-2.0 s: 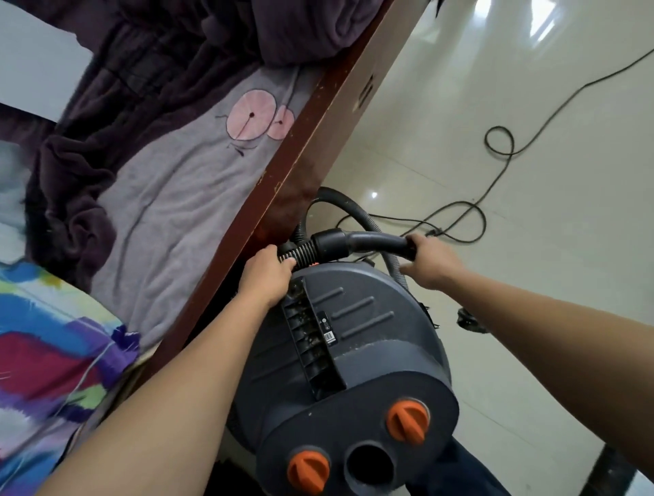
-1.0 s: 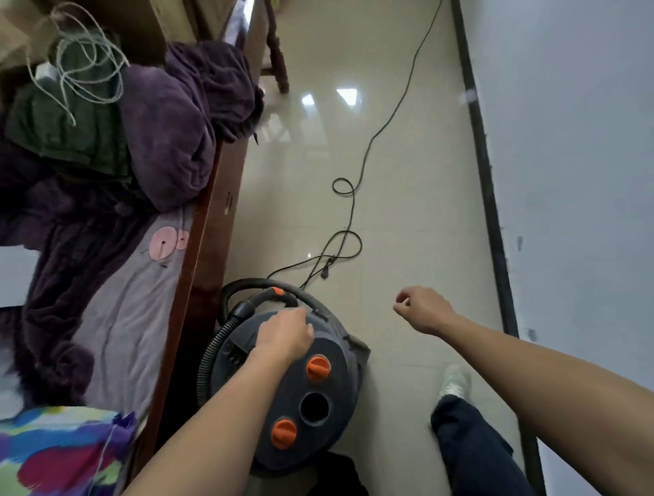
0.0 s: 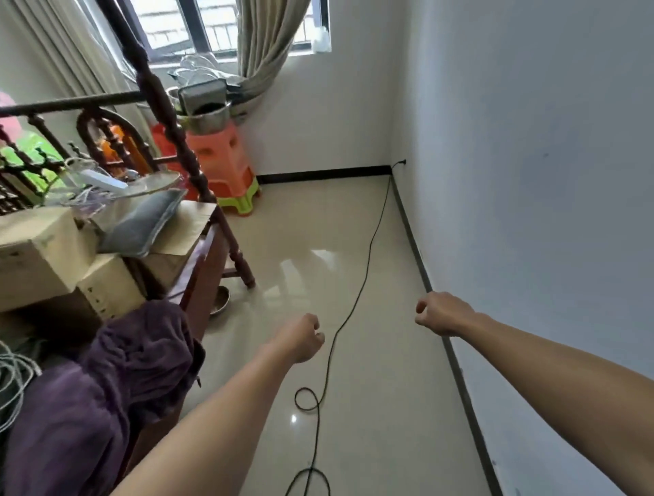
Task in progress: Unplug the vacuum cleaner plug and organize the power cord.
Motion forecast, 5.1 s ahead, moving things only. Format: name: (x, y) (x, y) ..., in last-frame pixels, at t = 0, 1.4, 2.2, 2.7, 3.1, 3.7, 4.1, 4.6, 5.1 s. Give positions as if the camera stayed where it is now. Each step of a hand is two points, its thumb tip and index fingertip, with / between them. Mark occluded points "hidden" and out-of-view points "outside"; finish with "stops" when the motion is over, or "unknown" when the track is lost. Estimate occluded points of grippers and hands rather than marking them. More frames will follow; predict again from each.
black power cord with plug: (342, 325) (342, 325) (342, 325) (342, 325) (380, 169) (378, 165) (374, 140) (371, 104) (372, 102)
left hand: (320, 330)/(314, 323) (313, 102)/(312, 104) (337, 99)/(338, 102) (357, 112)/(358, 116) (369, 137)/(369, 141) (365, 141)/(366, 145) (373, 122)/(377, 125) (371, 101)/(376, 103) (372, 94)/(371, 95)
right hand: (417, 317)/(418, 313) (362, 111)/(366, 114) (373, 115)/(374, 119) (383, 137)/(381, 139) (395, 162)/(395, 168) (389, 164)/(385, 162) (373, 140)/(370, 140) (369, 105)/(365, 106) (367, 111)/(360, 114)

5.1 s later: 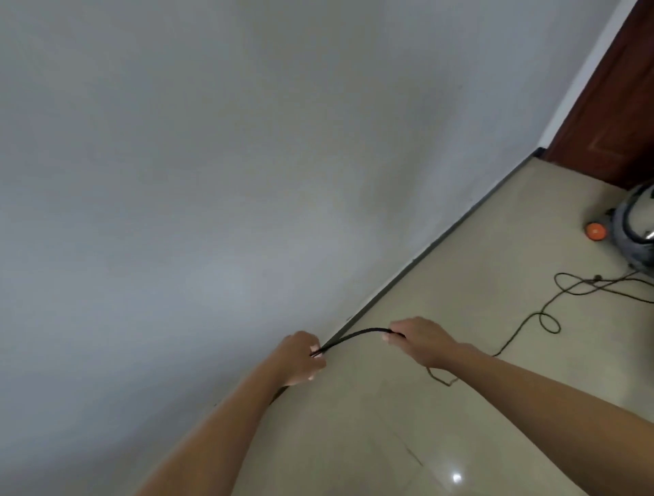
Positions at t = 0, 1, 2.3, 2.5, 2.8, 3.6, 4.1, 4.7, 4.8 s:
black power cord with plug: (356, 333) (464, 277) (562, 203) (603, 195) (635, 175) (622, 156) (617, 128) outside outside
left hand: (321, 357)/(318, 363) (474, 210)/(471, 214) (607, 121)/(604, 126) (639, 118)/(630, 121) outside outside outside outside outside
right hand: (385, 333)/(402, 345) (514, 250)/(518, 261) (639, 126)/(643, 120) outside outside outside outside outside outside

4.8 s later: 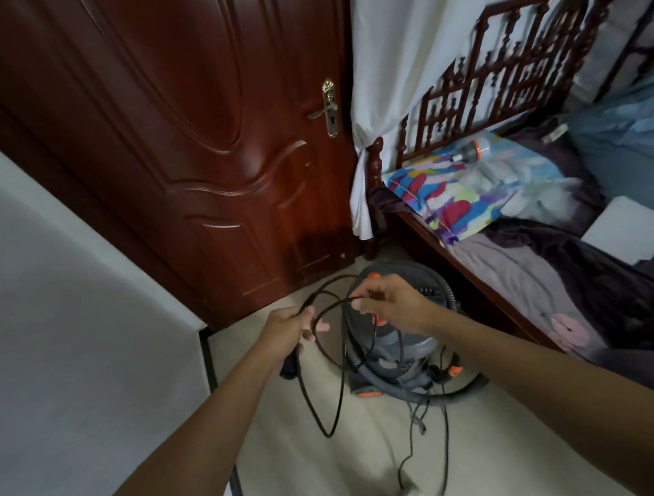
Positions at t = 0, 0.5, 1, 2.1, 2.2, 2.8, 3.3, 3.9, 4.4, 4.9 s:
black power cord with plug: (327, 343) (266, 264) (254, 234) (306, 193) (301, 193) (308, 218) (344, 187) (310, 228) (348, 258) (363, 274)
left hand: (312, 310)/(321, 323) (220, 193)/(206, 209) (283, 205)/(280, 208) (324, 180)/(315, 186) (327, 181)/(318, 186) (338, 183)/(321, 183) (354, 156)/(335, 155) (340, 230)/(335, 238) (363, 253)/(356, 256) (391, 274)/(380, 275)
right hand: (354, 304)/(359, 308) (430, 315)/(436, 324) (351, 251)/(351, 250) (367, 253)/(374, 258) (346, 235)/(349, 237) (373, 271)/(372, 277) (373, 343)/(360, 353) (339, 244)/(338, 258) (383, 308)/(388, 312) (392, 310)/(423, 299)

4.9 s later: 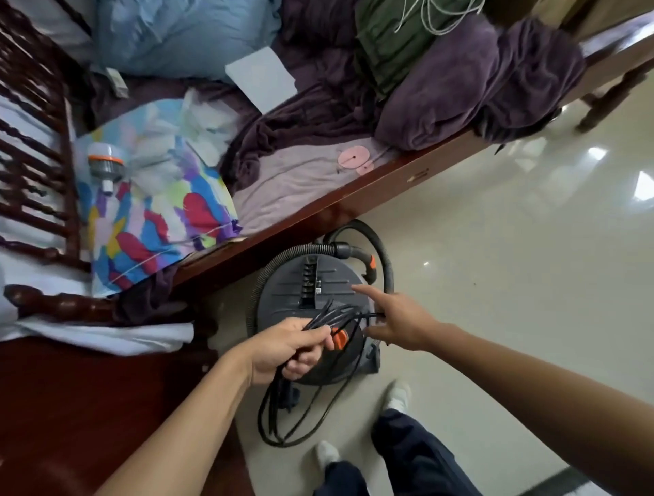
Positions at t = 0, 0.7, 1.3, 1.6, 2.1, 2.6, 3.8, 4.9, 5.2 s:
gray canister vacuum cleaner: (315, 312) (315, 312) (315, 312) (315, 312) (319, 319) (362, 321) (531, 211) outside outside
ribbed vacuum hose with handle: (341, 250) (341, 250) (341, 250) (341, 250) (341, 250) (382, 246) (616, 150) outside outside
black power cord with plug: (312, 370) (326, 316) (312, 315) (317, 300) (315, 296) (367, 296) (589, 170) outside outside
left hand: (331, 326)/(329, 345) (313, 334)/(305, 322) (258, 315)/(250, 312) (265, 316)/(261, 308) (289, 302)/(281, 298) (341, 299)/(332, 301) (573, 160)/(552, 161) outside outside
right hand: (361, 329)/(349, 284) (335, 325)/(345, 339) (366, 333)/(372, 331) (362, 319)/(365, 319) (332, 299)/(348, 297) (393, 297)/(400, 308) (629, 185)/(613, 203) outside outside

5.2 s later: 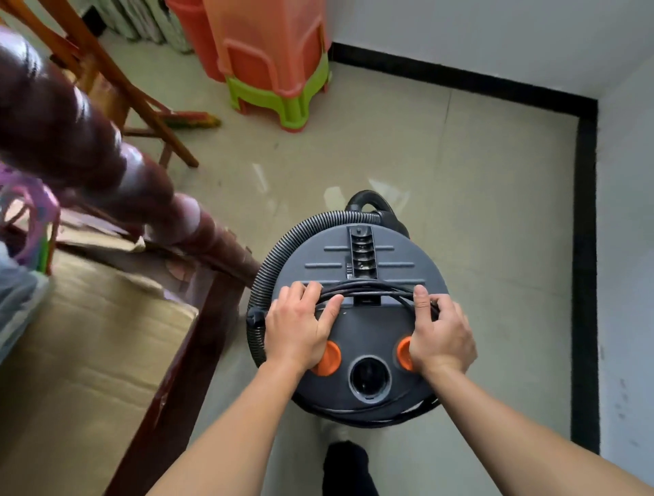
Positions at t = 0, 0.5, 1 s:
gray canister vacuum cleaner: (360, 322) (365, 181) (266, 122)
ribbed vacuum hose with handle: (380, 219) (355, 117) (218, 87)
black power cord with plug: (366, 289) (365, 164) (253, 104)
left hand: (336, 297)/(319, 299) (341, 171)/(327, 194) (238, 120)/(237, 154)
right hand: (427, 290)/(424, 304) (408, 140)/(410, 167) (272, 70)/(286, 95)

